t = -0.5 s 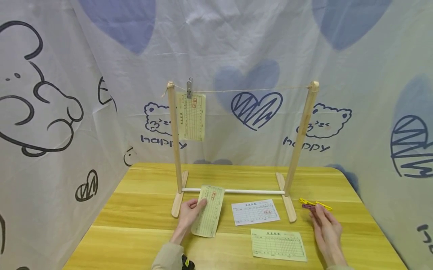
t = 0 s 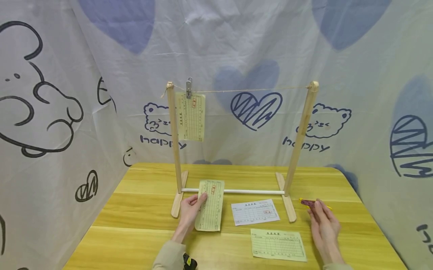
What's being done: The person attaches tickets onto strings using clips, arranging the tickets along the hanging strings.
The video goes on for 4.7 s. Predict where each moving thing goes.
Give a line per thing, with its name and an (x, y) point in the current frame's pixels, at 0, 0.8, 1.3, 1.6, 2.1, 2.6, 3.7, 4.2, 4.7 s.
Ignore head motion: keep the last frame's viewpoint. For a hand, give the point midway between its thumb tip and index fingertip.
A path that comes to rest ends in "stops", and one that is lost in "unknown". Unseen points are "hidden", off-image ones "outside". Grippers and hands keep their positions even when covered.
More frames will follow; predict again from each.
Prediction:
pale yellow ticket with red stamp: (210, 205) (214, 196) (216, 189) (218, 184) (220, 178) (222, 172) (224, 161) (225, 155) (225, 149)
maroon clip: (308, 202) (307, 197) (306, 195) (306, 194) (305, 188) (304, 180) (297, 158) (292, 150) (283, 138)
left hand: (206, 191) (208, 182) (210, 176) (210, 171) (212, 165) (215, 160) (216, 149) (216, 144) (216, 138)
right hand: (310, 196) (309, 193) (309, 191) (308, 190) (307, 185) (305, 176) (298, 154) (293, 146) (286, 133)

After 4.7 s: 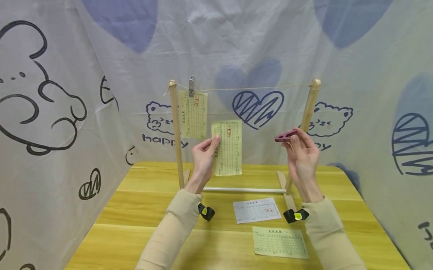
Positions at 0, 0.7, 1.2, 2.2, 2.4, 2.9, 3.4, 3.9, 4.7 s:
pale yellow ticket with red stamp: (227, 148) (228, 140) (227, 135) (227, 130) (227, 129) (226, 127) (226, 126) stops
maroon clip: (285, 137) (278, 124) (271, 112) (253, 95) (251, 92) (245, 89) (240, 85) (234, 84) (228, 85)
left hand: (218, 137) (218, 130) (217, 125) (217, 119) (217, 118) (217, 117) (217, 116) (216, 114) (214, 113)
right hand: (288, 132) (280, 121) (272, 109) (254, 93) (252, 89) (248, 82) (241, 78) (234, 76) (225, 76)

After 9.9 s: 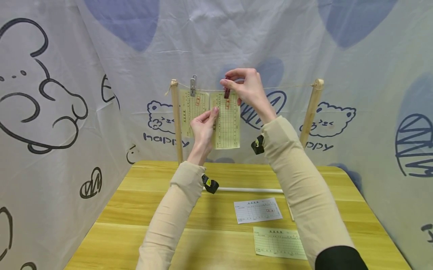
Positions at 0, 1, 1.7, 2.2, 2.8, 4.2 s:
left hand: (216, 110) (214, 116) (213, 115) (210, 119) (211, 147) (252, 202)
right hand: (221, 82) (225, 84) (224, 83) (230, 83) (264, 121) (319, 206)

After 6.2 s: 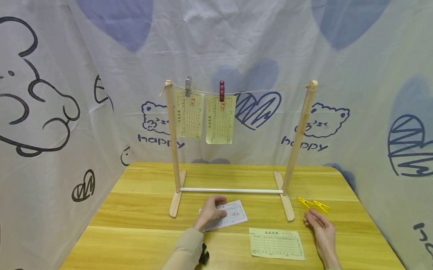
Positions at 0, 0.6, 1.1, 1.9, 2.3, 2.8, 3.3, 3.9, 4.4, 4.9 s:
white ticket with red stamp: (224, 215) (214, 218) (214, 218) (208, 219) (205, 221) (205, 224) stops
left hand: (224, 203) (221, 205) (223, 206) (217, 208) (215, 211) stops
right hand: (302, 206) (301, 206) (300, 206) (300, 206) (300, 206) (311, 205) (306, 201) (303, 202) (302, 206) (300, 205)

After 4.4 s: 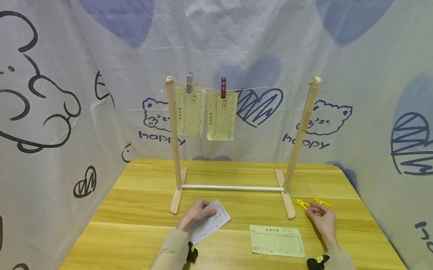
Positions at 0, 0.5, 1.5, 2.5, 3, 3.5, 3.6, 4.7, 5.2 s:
white ticket with red stamp: (206, 221) (206, 221) (206, 221) (208, 222) (208, 221) (209, 220) (210, 219) (218, 203) (224, 198)
yellow clip: (303, 204) (304, 205) (304, 205) (309, 204) (310, 203) (310, 200) (310, 199) (310, 188) (309, 180)
left hand: (215, 208) (215, 208) (215, 208) (216, 207) (216, 203) (216, 200) (216, 199) (219, 186) (221, 180)
right hand: (303, 204) (301, 202) (300, 204) (310, 196) (309, 195) (310, 192) (311, 191) (312, 183) (309, 175)

